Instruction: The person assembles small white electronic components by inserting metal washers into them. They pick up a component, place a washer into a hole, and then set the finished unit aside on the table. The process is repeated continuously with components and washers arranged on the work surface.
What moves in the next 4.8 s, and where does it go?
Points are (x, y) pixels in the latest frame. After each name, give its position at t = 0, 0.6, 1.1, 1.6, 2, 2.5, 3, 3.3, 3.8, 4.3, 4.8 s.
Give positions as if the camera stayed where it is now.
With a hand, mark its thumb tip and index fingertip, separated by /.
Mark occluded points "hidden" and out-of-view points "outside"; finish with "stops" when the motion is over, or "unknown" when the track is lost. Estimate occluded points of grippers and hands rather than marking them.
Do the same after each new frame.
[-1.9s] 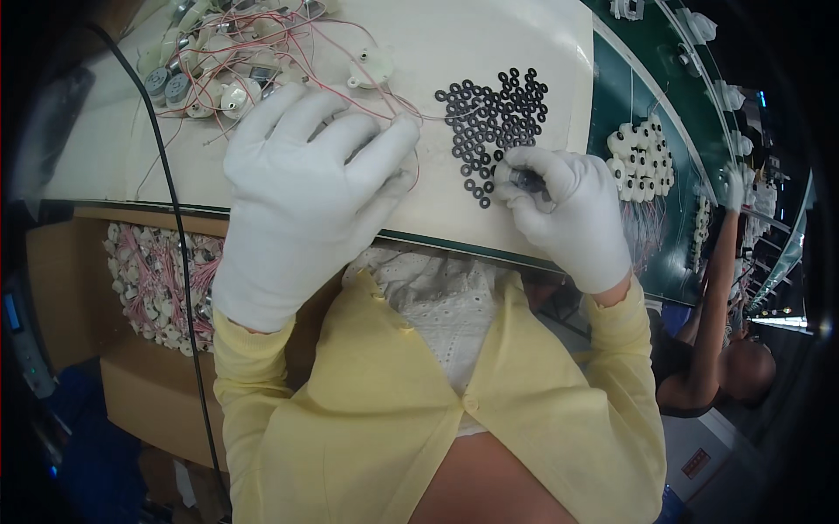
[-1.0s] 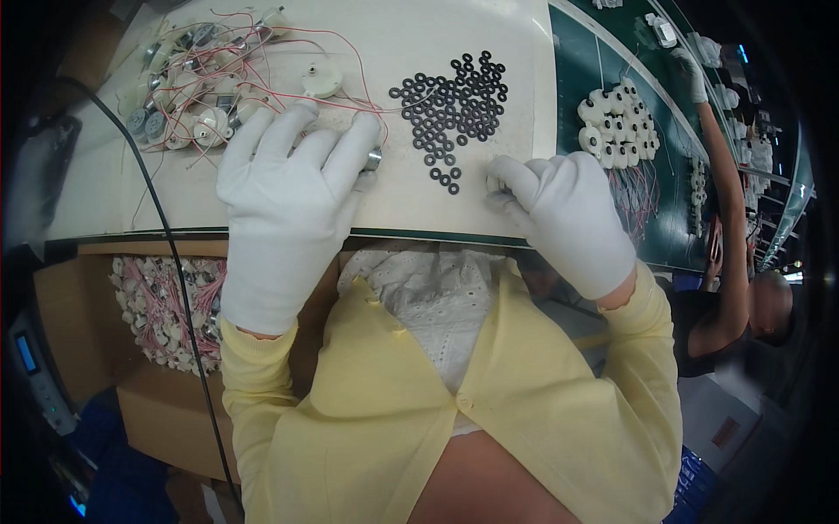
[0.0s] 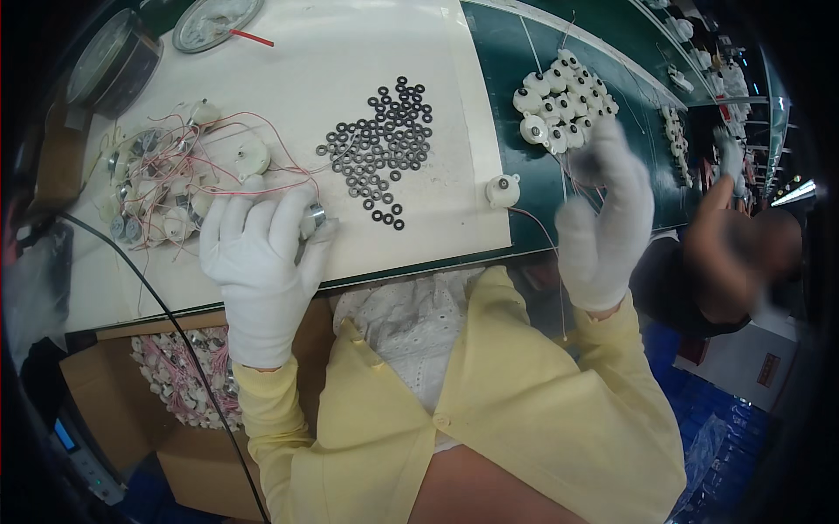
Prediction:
white round motor with wires: (502, 191) (502, 191) (492, 192) (638, 109) (599, 94) (609, 91) stops
white round motor with wires: (311, 217) (309, 218) (304, 222) (302, 221) (292, 219) (269, 236) (405, 391) (538, 299) (489, 190) (451, 197) (428, 211)
white round motor with wires: (249, 159) (249, 159) (249, 159) (249, 159) (249, 159) (249, 159) (249, 159) (271, 170) (304, 186) (325, 229) (348, 275)
left hand: (322, 221)/(308, 191) (323, 220)/(308, 191) (316, 223)/(306, 187) (311, 223)/(303, 183) (306, 221)/(289, 192) (299, 213)/(252, 192) (420, 317)/(373, 229) (306, 160)/(289, 109) (297, 178)/(282, 166) (312, 223)/(308, 193) (347, 260)/(343, 238)
right hand: (524, 208)/(558, 138) (537, 227)/(606, 75) (483, 221)/(490, 163) (627, 110)/(627, 93) (608, 104)/(592, 78) (575, 138)/(576, 102) (391, 375)/(367, 349) (530, 285)/(443, 236) (467, 202)/(473, 167) (454, 201)/(437, 179) (416, 225)/(417, 197)

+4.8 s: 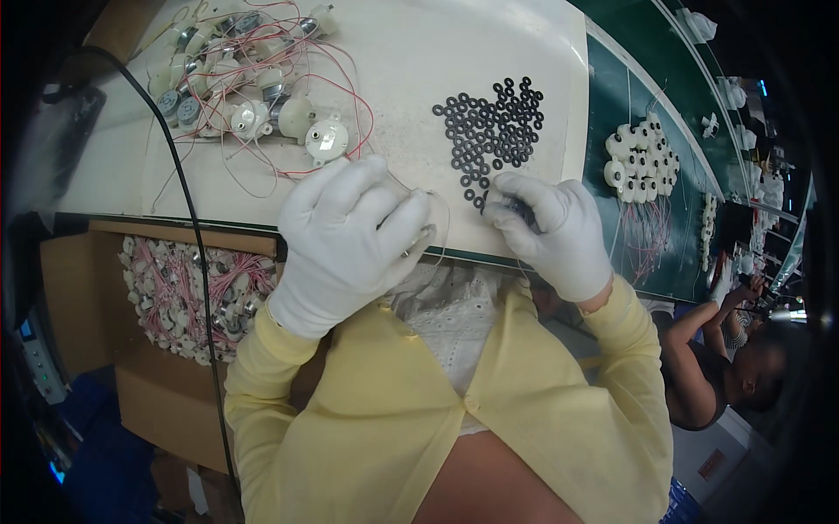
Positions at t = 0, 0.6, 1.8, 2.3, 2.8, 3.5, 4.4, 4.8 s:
white round motor with wires: (506, 207) (528, 219) (621, 226) hidden hidden hidden hidden hidden
white round motor with wires: (414, 241) (407, 231) (383, 222) (396, 229) (414, 227) stops
left hand: (413, 226)/(427, 203) (401, 218)/(409, 200) (377, 205)/(396, 188) (398, 216)/(405, 196) (424, 223)/(421, 202) (432, 225)/(419, 208) stops
right hand: (488, 215)/(502, 190) (518, 217)/(526, 203) (589, 217)/(625, 201) (650, 234)/(674, 211) (396, 1)/outside outside outside outside

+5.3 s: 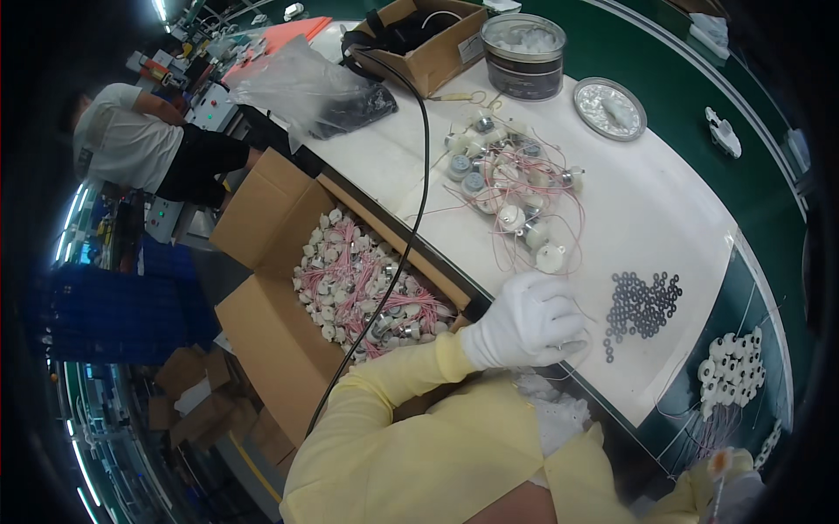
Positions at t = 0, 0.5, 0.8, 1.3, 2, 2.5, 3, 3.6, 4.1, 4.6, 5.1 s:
white round motor with wires: (572, 341) (562, 334) (556, 327) (542, 330) (536, 330) (535, 330) (535, 329) (534, 329) (536, 327) (531, 317) (530, 315)
red-handled brush: (717, 495) outside outside (756, 371) (750, 358) (748, 358) (750, 359) (751, 366) (748, 363) (743, 350) (738, 337)
left hand: (575, 344)/(573, 325) (562, 338)/(572, 319) (557, 330)/(569, 316) (544, 321)/(563, 314) (535, 318)/(555, 313) (537, 320)/(557, 313) (535, 316)/(556, 311) (537, 314)/(556, 310) (540, 312)/(558, 309) (545, 300)/(556, 296) (541, 303)/(554, 297)
right hand: (702, 378)/(705, 351) (726, 416)/(736, 390) (747, 445)/(760, 421) (765, 371)/(766, 349) (762, 354)/(761, 332) (759, 353)/(759, 332) (759, 354)/(759, 334) (761, 360)/(763, 339) (754, 359)/(760, 335) (763, 351)/(768, 329) (756, 356)/(758, 337)

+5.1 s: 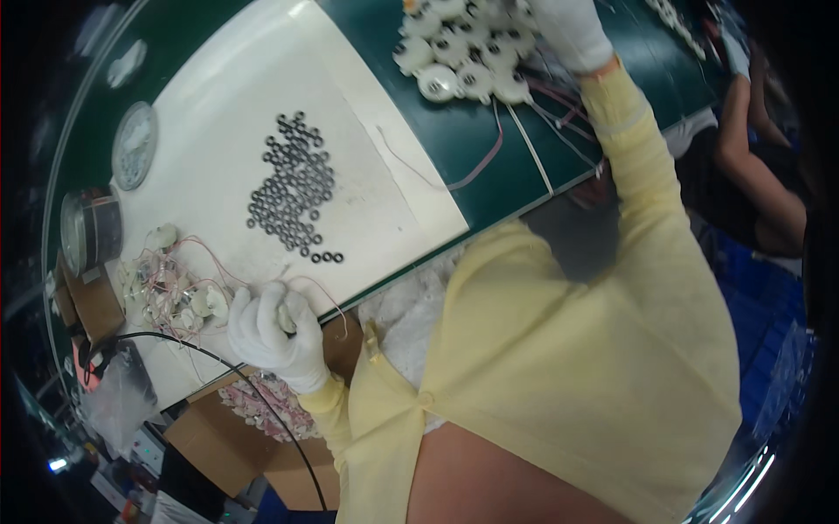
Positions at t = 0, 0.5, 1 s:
red-handled brush: (430, 4) outside (465, 20)
right hand: outside outside (471, 1)/outside

